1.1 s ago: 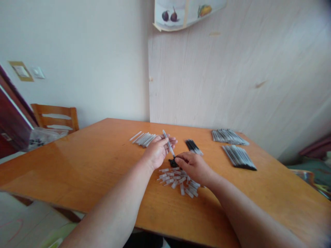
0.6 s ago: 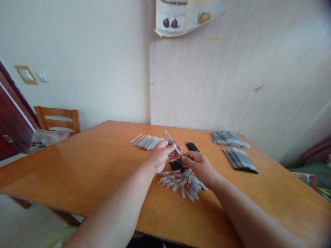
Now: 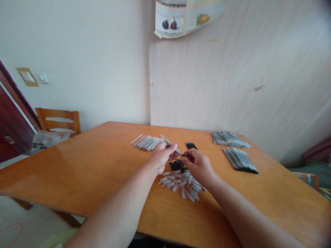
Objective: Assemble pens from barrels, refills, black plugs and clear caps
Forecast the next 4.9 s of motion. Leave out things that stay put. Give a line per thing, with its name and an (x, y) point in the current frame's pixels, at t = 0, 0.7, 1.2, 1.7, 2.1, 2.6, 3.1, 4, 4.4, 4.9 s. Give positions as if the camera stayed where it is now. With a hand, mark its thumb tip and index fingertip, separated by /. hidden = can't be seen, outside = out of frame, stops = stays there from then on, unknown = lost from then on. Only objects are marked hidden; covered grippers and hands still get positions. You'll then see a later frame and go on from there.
left hand: (178, 145)/(175, 148) (178, 145)/(174, 147) (179, 146)/(176, 148) (178, 145)/(175, 148) (178, 145)/(174, 148) (178, 145)/(174, 148) (177, 145)/(174, 148) (169, 142)/(168, 145) (169, 142)/(168, 146) (174, 145)/(172, 148)
right hand: (183, 158)/(183, 159) (182, 157)/(182, 162) (182, 157)/(182, 159) (182, 158)/(183, 160) (183, 157)/(183, 160) (182, 157)/(184, 160) (183, 158)/(184, 159) (184, 163)/(184, 165) (184, 165)/(184, 166) (186, 157)/(185, 162)

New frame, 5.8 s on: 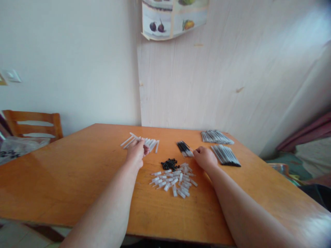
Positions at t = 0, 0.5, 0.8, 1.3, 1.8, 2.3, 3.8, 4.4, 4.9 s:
translucent pen barrel: (139, 140) (140, 137) (139, 139) (131, 143) hidden hidden hidden hidden hidden
left hand: (145, 137)/(145, 142) (144, 143)/(145, 143) (139, 146)/(138, 144) (134, 147)/(135, 146) (137, 146)/(137, 145) (139, 140)/(137, 140) (149, 175)/(141, 167) stops
right hand: (195, 152)/(196, 155) (194, 150)/(195, 155) (195, 150)/(195, 154) (194, 150)/(195, 154) (195, 149)/(195, 154) (199, 147)/(197, 151) (216, 151)/(223, 150) (216, 152)/(220, 148) (221, 154)/(222, 151)

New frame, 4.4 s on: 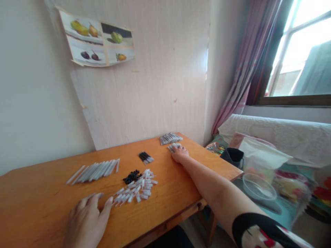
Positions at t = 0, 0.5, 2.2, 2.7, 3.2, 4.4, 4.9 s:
left hand: (110, 200)/(101, 196) (110, 200)/(102, 197) (109, 198)/(101, 196) (105, 196)/(100, 197) (99, 198)/(99, 199) (98, 206)/(99, 210) (98, 209)/(99, 214)

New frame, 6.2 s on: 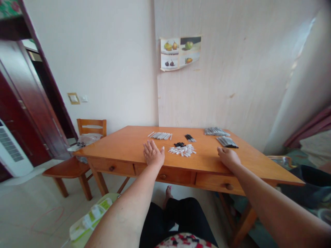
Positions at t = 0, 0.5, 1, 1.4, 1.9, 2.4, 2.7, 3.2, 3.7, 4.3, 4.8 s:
left hand: (162, 149)/(152, 142) (167, 151)/(165, 152) (167, 158)/(167, 162) (167, 162)/(167, 167) (169, 163)/(167, 166) (168, 158)/(166, 162) (169, 154)/(167, 152) (171, 153)/(165, 136) (172, 156)/(167, 138) (175, 159)/(176, 142) (178, 162)/(183, 146)
right hand: (218, 149)/(218, 156) (179, 153)/(177, 154) (171, 161)/(168, 160) (170, 164)/(168, 165) (173, 160)/(175, 165) (176, 158)/(175, 161) (173, 165)/(177, 176) (173, 173)/(168, 174) (178, 159)/(176, 164) (169, 163)/(163, 150) (169, 159)/(164, 150)

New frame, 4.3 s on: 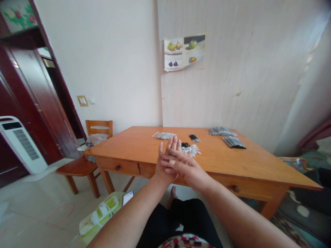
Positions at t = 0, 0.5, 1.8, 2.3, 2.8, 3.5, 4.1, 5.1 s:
translucent pen barrel: hidden hidden (175, 136) (175, 136) (179, 134) (184, 132) (186, 130) (173, 131)
left hand: (180, 158)/(181, 142) (183, 162)/(187, 146) (158, 142)/(156, 140) (171, 136)/(170, 136) (176, 138)/(173, 138) (180, 135)/(179, 135) (184, 128)/(184, 130) (174, 126)/(174, 130)

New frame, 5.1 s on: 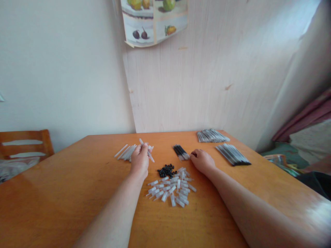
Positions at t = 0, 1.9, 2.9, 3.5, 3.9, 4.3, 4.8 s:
translucent pen barrel: (147, 150) (150, 149) (157, 155) (167, 160) stops
black ink refill: hidden (185, 144) (179, 152) (175, 158) (173, 158) stops
left hand: (148, 143)/(149, 146) (154, 150)/(155, 147) (157, 158)/(162, 157) (167, 163)/(173, 161) (167, 163)/(173, 160) stops
right hand: (192, 155)/(192, 157) (192, 147)/(192, 153) (193, 146)/(192, 154) (182, 155)/(185, 159) (181, 160)/(176, 158) (181, 161)/(175, 156) (183, 159)/(177, 155)

